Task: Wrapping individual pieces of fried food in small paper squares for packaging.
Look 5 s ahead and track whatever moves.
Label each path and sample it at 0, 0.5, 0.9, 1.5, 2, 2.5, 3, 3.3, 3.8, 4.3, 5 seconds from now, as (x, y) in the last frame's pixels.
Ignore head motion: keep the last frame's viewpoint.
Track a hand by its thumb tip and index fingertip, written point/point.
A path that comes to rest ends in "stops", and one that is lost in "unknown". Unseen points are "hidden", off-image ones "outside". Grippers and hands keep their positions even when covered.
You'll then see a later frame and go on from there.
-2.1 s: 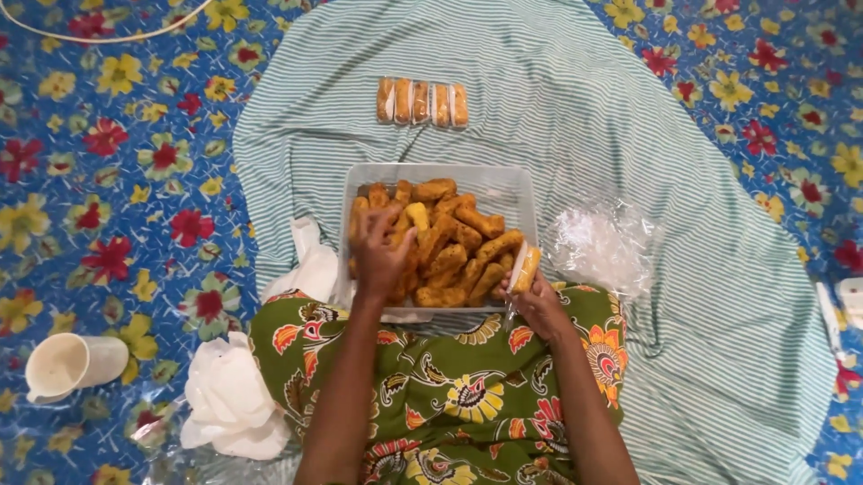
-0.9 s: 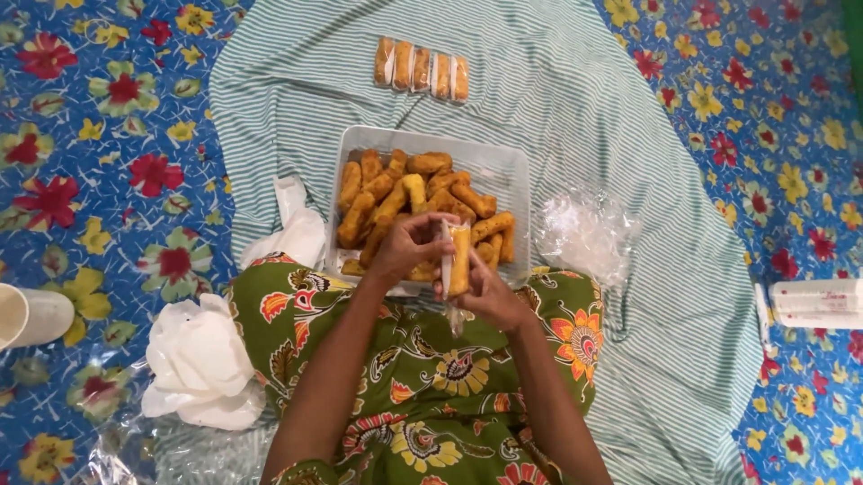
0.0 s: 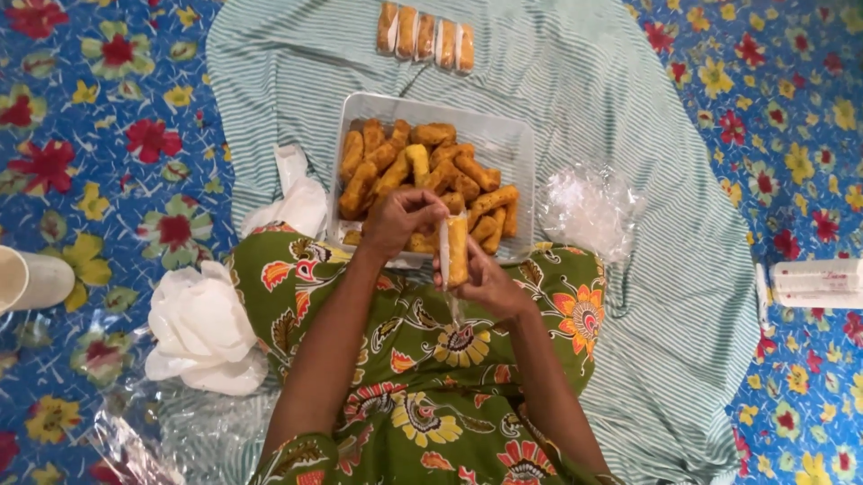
left hand: (444, 209)/(441, 208) (446, 226)/(448, 209) (448, 231)/(441, 222) (447, 236)/(446, 228) (445, 238)/(451, 230) (441, 238)/(439, 233) (444, 235)/(446, 227) (447, 233)/(445, 225) (445, 230)/(443, 225) (443, 237)/(447, 227) (444, 228)/(446, 222)

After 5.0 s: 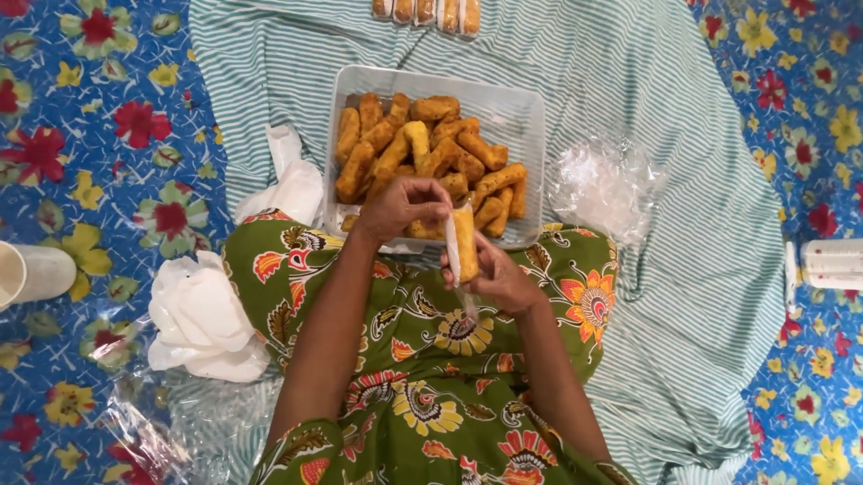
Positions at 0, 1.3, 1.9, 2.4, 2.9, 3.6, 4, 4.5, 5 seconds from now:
fried snack wrapped in white paper and clear plastic: (462, 244) (501, 179) (501, 189) (496, 194) (478, 210) (473, 217) (469, 226) stops
left hand: (447, 211)/(449, 203) (465, 216)/(464, 214) (470, 204)/(467, 206) (470, 204)/(467, 194) (468, 204)/(465, 185) (460, 184)/(452, 168) (459, 203)/(470, 192) (463, 217)/(469, 196) (464, 218)/(472, 199)
right hand: (463, 288)/(452, 224) (492, 189)/(500, 174) (509, 186)/(495, 173) (500, 192)/(488, 179) (476, 214)/(475, 190) (470, 228)/(466, 212) (456, 257)/(459, 221) (456, 263)/(455, 228) (458, 267)/(453, 236)

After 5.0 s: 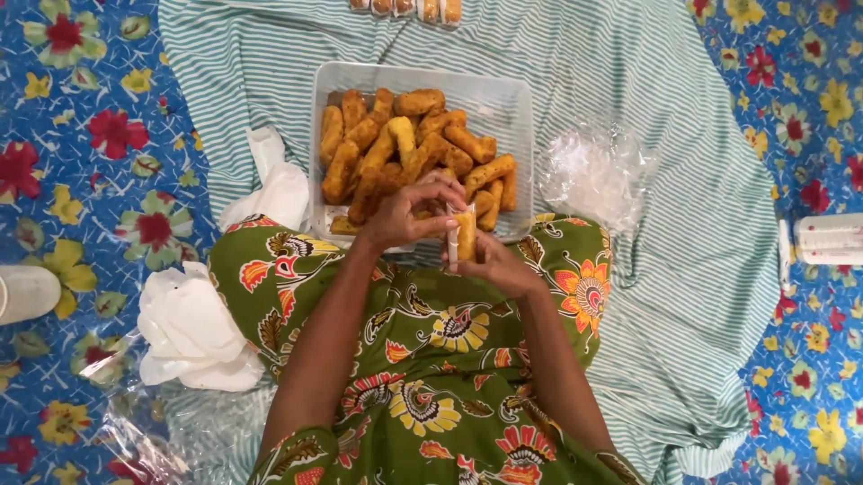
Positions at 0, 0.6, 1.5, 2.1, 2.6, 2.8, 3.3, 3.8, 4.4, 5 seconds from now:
fried snack wrapped in white paper and clear plastic: (462, 236) (463, 239) (460, 250) (459, 247) (497, 197) (495, 195) (489, 196) (488, 206) (486, 214) (486, 222)
left hand: (456, 223)/(464, 203) (456, 223)/(459, 210) (450, 232)/(449, 222) (448, 229)/(444, 220) (463, 228)/(460, 200) (473, 239)/(469, 196) (470, 233)/(469, 200) (472, 241)/(471, 209) (472, 245)/(471, 217) (471, 257)/(475, 228)
right hand: (452, 272)/(447, 240) (455, 274)/(447, 246) (454, 286)/(445, 262) (452, 284)/(445, 258) (476, 215)/(478, 194) (471, 214)/(478, 193) (471, 214)/(481, 185) (479, 210)/(482, 190) (539, 184)/(531, 160) (520, 210)/(514, 201)

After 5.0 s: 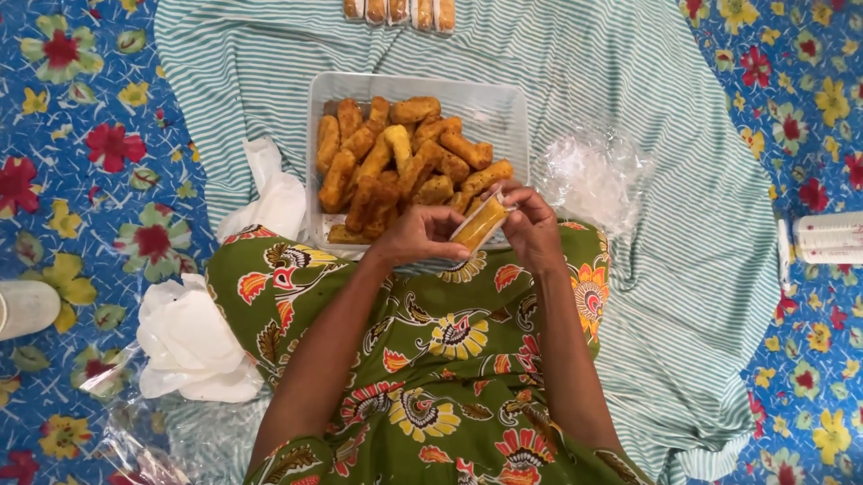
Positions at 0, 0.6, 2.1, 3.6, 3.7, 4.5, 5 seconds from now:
fried snack wrapped in white paper and clear plastic: (480, 224) (482, 230) (483, 227) (425, 161) (418, 157) (332, 7) outside
left hand: (466, 259)/(470, 230) (463, 263)/(468, 235) (463, 261)/(467, 235) (424, 192)/(416, 180) (420, 187)/(412, 176) (333, 40)/(322, 44) (335, 28)/(325, 32)
right hand: (513, 211)/(507, 203) (539, 217)/(526, 197) (540, 215)/(538, 215) (537, 229)/(530, 213) (538, 230)/(531, 214) (554, 248)/(523, 224) (563, 241)/(527, 221)

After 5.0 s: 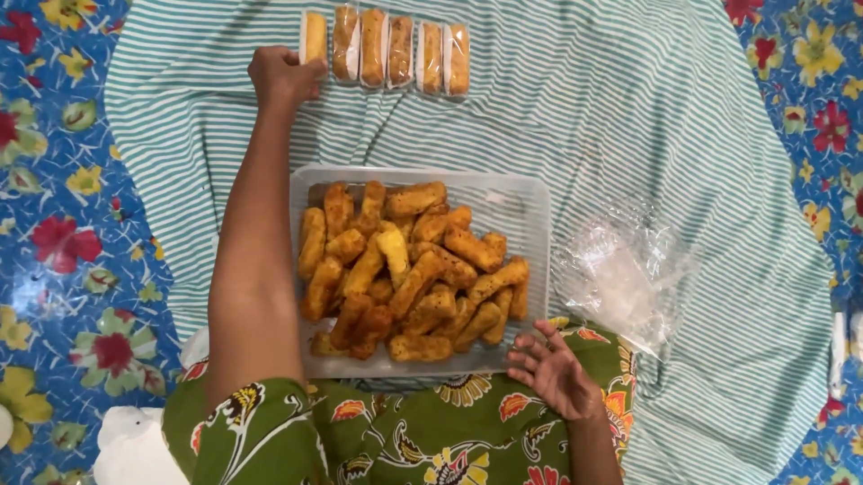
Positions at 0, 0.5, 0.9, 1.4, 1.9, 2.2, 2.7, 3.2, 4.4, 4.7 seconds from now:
left hand: (320, 66)/(308, 72) (324, 61)/(312, 64) (324, 63)/(312, 63) (314, 64)/(284, 48) (341, 184)/(338, 184) (364, 276)/(366, 270) (376, 285)/(380, 284) (363, 283)/(420, 252) (322, 288)/(388, 243) (353, 284)/(419, 263)
right hand: (573, 366)/(534, 322) (572, 361)/(533, 319) (571, 362)/(532, 320) (569, 357)/(533, 313) (551, 335)/(520, 296) (544, 330)/(519, 298) (555, 304)/(541, 332) (313, 375)/(356, 309) (298, 374)/(309, 305) (373, 334)/(380, 274)

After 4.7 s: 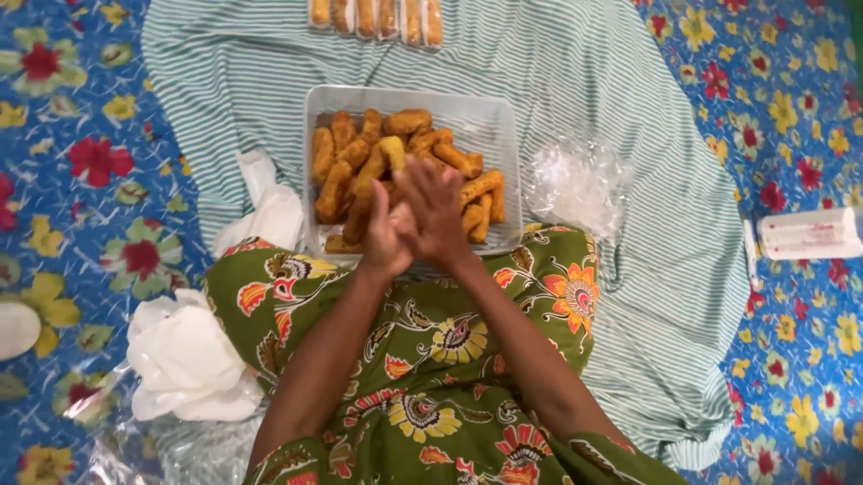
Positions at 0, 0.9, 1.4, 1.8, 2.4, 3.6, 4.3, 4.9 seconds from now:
small white oval wrapping paper: hidden hidden hidden (192, 315) (269, 171) (431, 226) stops
left hand: (371, 185)/(424, 171) (290, 173)/(281, 161) (163, 314)/(140, 300) (152, 303)/(145, 302) (222, 195)/(211, 188) (401, 220)/(394, 219) (332, 190)/(325, 186) (370, 215)/(352, 202)
right hand: (391, 225)/(394, 172) (437, 229)/(450, 199) (436, 232)/(442, 209) (437, 231)/(442, 212) (438, 233)/(444, 210) (451, 231)/(451, 214) (447, 216)/(451, 204) (446, 225)/(453, 204)

